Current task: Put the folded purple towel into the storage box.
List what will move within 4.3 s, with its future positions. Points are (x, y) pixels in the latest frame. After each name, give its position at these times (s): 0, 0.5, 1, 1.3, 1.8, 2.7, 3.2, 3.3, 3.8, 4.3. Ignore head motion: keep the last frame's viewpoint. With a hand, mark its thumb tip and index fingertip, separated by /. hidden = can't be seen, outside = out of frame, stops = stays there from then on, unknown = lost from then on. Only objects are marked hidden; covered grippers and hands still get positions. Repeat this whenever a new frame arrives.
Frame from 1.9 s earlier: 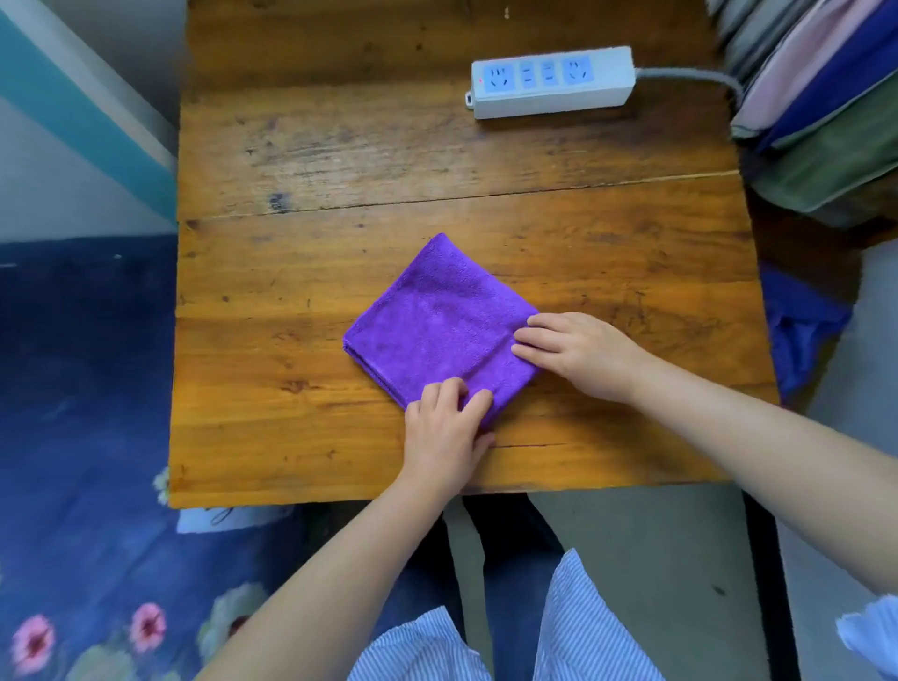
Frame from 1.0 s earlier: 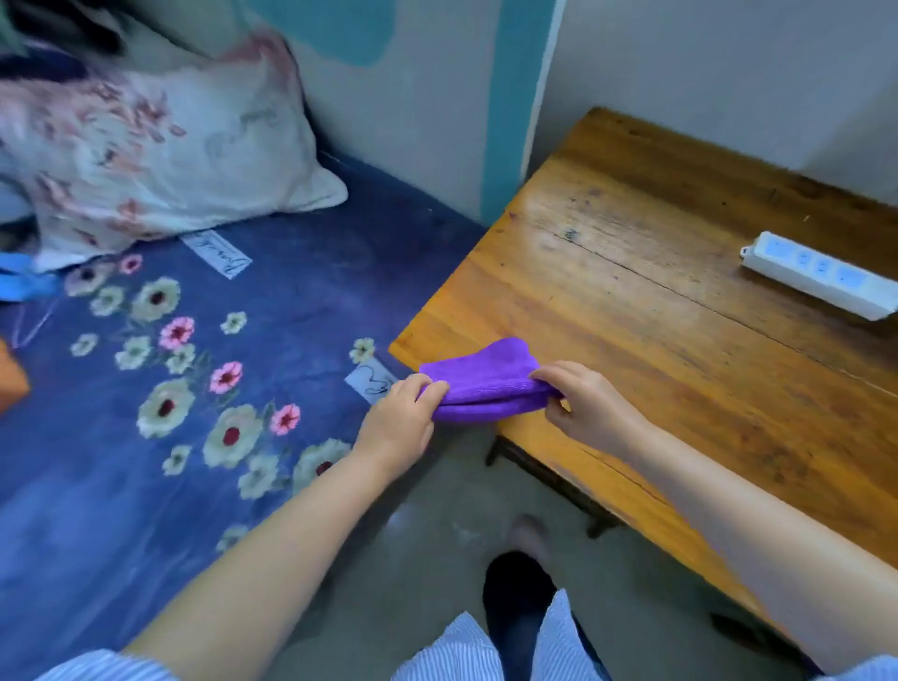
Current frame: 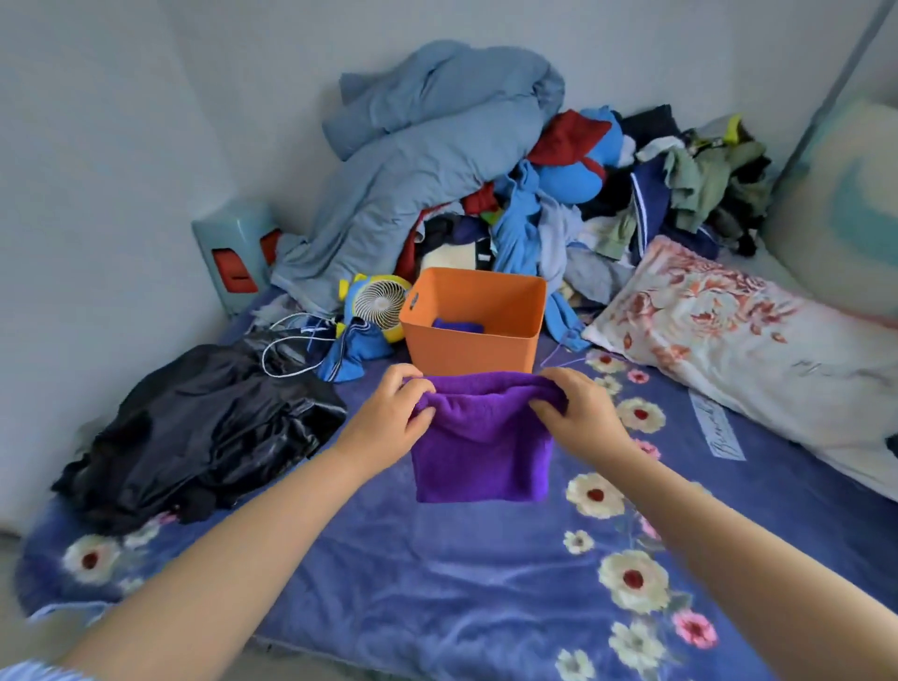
purple towel: (483, 435) (472, 297) (479, 245) (487, 282) (496, 345) stops
left hand: (422, 410)/(422, 397) (426, 278)/(424, 281) (447, 233)/(449, 227) (463, 262)/(466, 264) (476, 327)/(472, 335) (487, 332)/(484, 329) (494, 357)/(493, 338) (495, 358)/(495, 340) (487, 324)/(489, 322) (481, 256)/(477, 256)
right hand: (539, 401)/(539, 381) (518, 287)/(510, 272) (516, 243)/(513, 232) (520, 271)/(518, 263) (520, 327)/(518, 327) (526, 332)/(528, 332) (506, 351)/(515, 340) (506, 351)/(515, 341) (509, 332)/(511, 326) (513, 250)/(509, 250)

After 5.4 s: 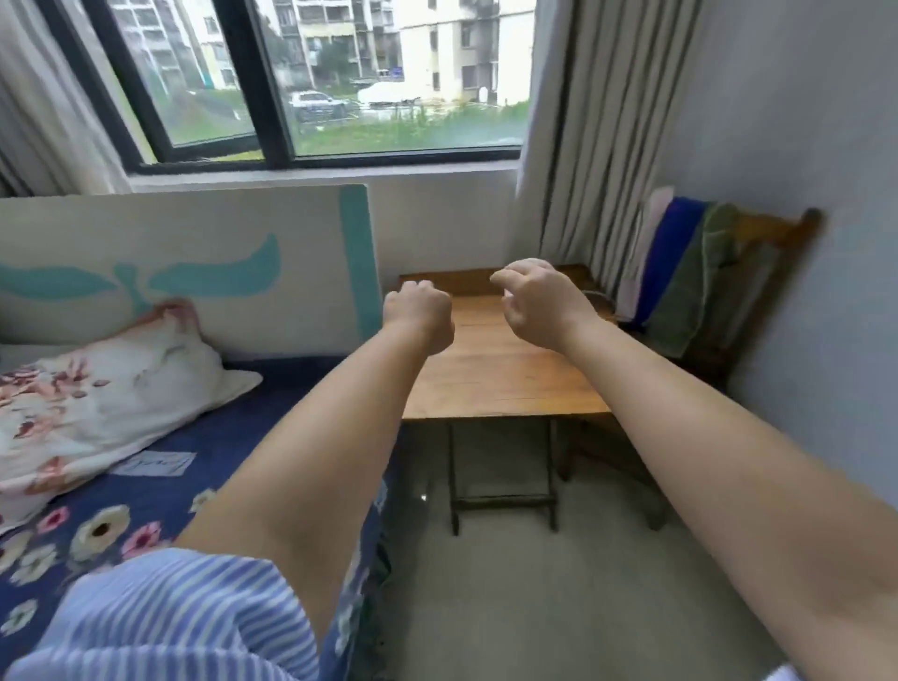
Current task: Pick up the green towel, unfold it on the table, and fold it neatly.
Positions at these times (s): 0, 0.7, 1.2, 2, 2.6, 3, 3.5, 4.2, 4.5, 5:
green towel: (695, 281) (695, 281) (695, 281) (695, 281) (708, 285) (701, 271) (718, 284) (720, 263) (728, 223) (620, 223)
left hand: (436, 313)/(433, 307) (726, 218)/(719, 222) (690, 174)/(687, 176) (690, 205)/(690, 207) (718, 212)/(703, 217) (727, 201)/(726, 200) (717, 217)/(715, 222) (734, 186)/(741, 184) (723, 144)/(728, 144) (619, 135)/(630, 135)
right hand: (511, 295)/(496, 275) (842, 229)/(826, 215) (790, 178)/(783, 177) (720, 207)/(715, 208) (793, 209)/(787, 214) (783, 208)/(778, 213) (793, 213)/(784, 218) (791, 190)/(783, 192) (800, 138)/(791, 140) (700, 147)/(691, 147)

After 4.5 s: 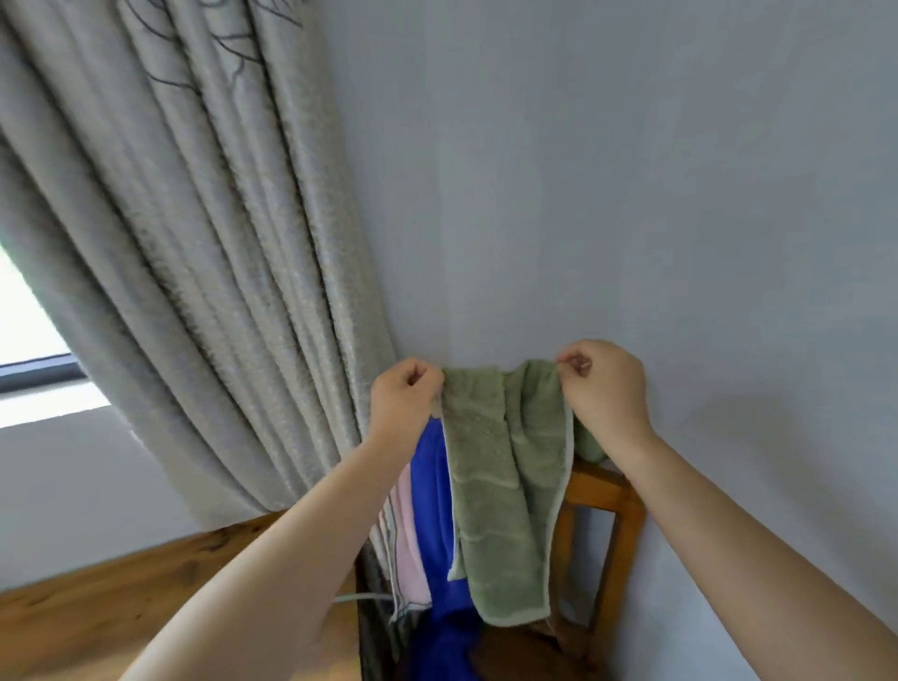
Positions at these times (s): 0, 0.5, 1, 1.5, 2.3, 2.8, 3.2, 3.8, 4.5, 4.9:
green towel: (505, 480) (185, 675) outside outside outside outside outside outside outside outside
left hand: (432, 376)/(432, 391) outside unknown
right hand: (567, 360)/(553, 361) (261, 541)/(246, 530) outside outside outside outside outside outside outside outside

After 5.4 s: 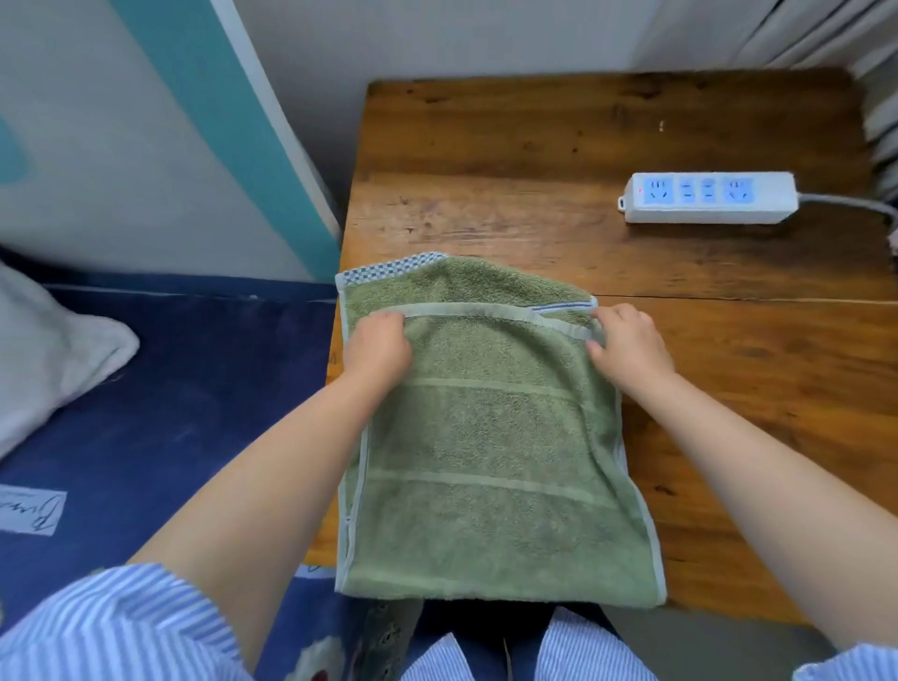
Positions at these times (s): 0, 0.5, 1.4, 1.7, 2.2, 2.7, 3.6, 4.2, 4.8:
green towel: (491, 442) (488, 423) (461, 386) (450, 421) (463, 435) (447, 430) (455, 432) (453, 403) (491, 339)
left hand: (389, 329)/(396, 318) (411, 296)/(407, 300) (364, 277)/(366, 282) (351, 289)/(340, 299) (336, 305)/(338, 301) (319, 310)/(329, 309) (337, 287)/(338, 285) (316, 247)/(333, 231) (335, 118)/(332, 124)
right hand: (591, 338)/(594, 313) (576, 283)/(572, 284) (502, 268)/(500, 275) (495, 397)/(479, 379) (504, 329)/(506, 302) (496, 325)/(488, 317) (509, 359)/(508, 355) (587, 258)/(582, 256) (749, 187)/(747, 188)

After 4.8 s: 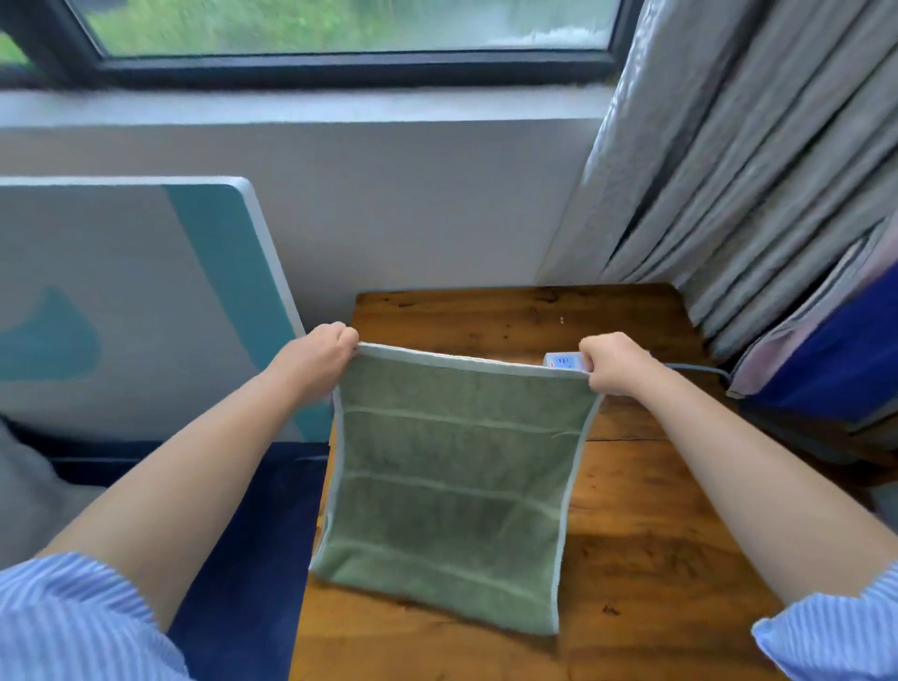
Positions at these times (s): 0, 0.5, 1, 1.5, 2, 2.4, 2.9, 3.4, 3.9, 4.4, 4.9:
green towel: (452, 480) (478, 253) (477, 365) (466, 334) (451, 267) (444, 299) (446, 464) (444, 530) (444, 543) stops
left hand: (347, 343)/(344, 344) (272, 156)/(281, 137) (302, 182)/(313, 180) (297, 260)/(310, 256) (283, 177)/(295, 171) (283, 290)/(295, 285) (311, 554)/(322, 545) (292, 671)/(315, 653) (349, 543)/(368, 525) (414, 433)/(411, 408) (374, 421)/(370, 396)
right hand: (596, 374)/(592, 376) (652, 189)/(644, 197) (639, 225)/(660, 236) (635, 262)/(628, 257) (592, 172)/(585, 157) (571, 294)/(568, 292) (584, 563)/(569, 541) outside/(568, 674) (488, 547)/(478, 529) (435, 442)/(436, 412) (496, 425)/(501, 398)

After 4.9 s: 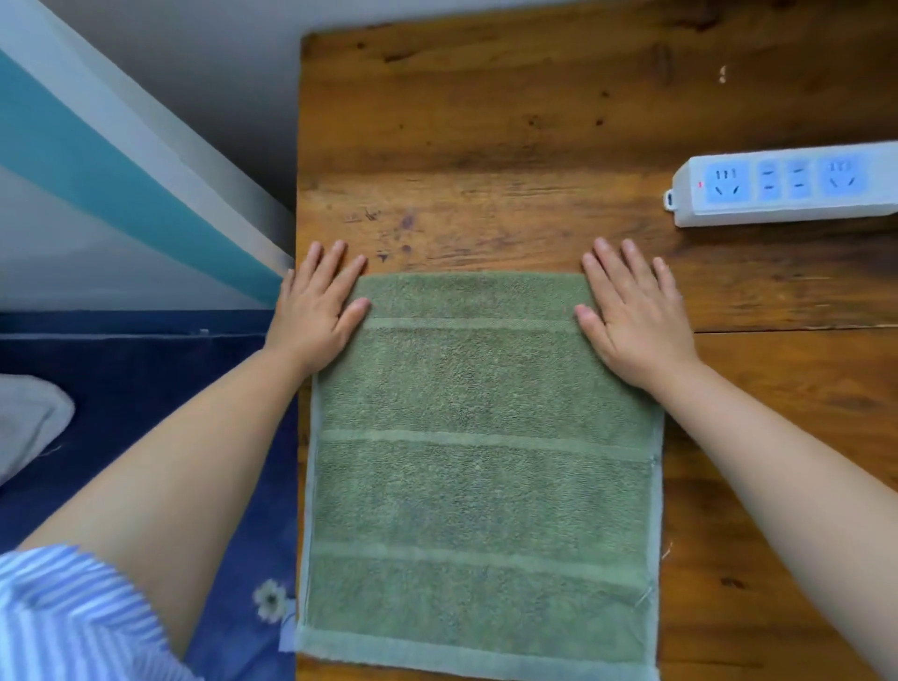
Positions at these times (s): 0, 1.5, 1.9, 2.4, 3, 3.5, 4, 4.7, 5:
green towel: (484, 466) (478, 556) (475, 581) (477, 577) (472, 608) (472, 608) (472, 608) (472, 608) (504, 615)
left hand: (366, 296)/(355, 251) (260, 568)/(287, 547) outside outside (363, 657)/(360, 623) (390, 525)/(379, 462) (371, 515)/(343, 454) (505, 626)/(486, 545) (604, 527)/(608, 463)
right hand: (575, 307)/(583, 251) (735, 628)/(712, 589) outside outside outside/(594, 674) (490, 532)/(502, 471) (643, 557)/(690, 501) (620, 655)/(640, 658) (650, 646)/(663, 647)

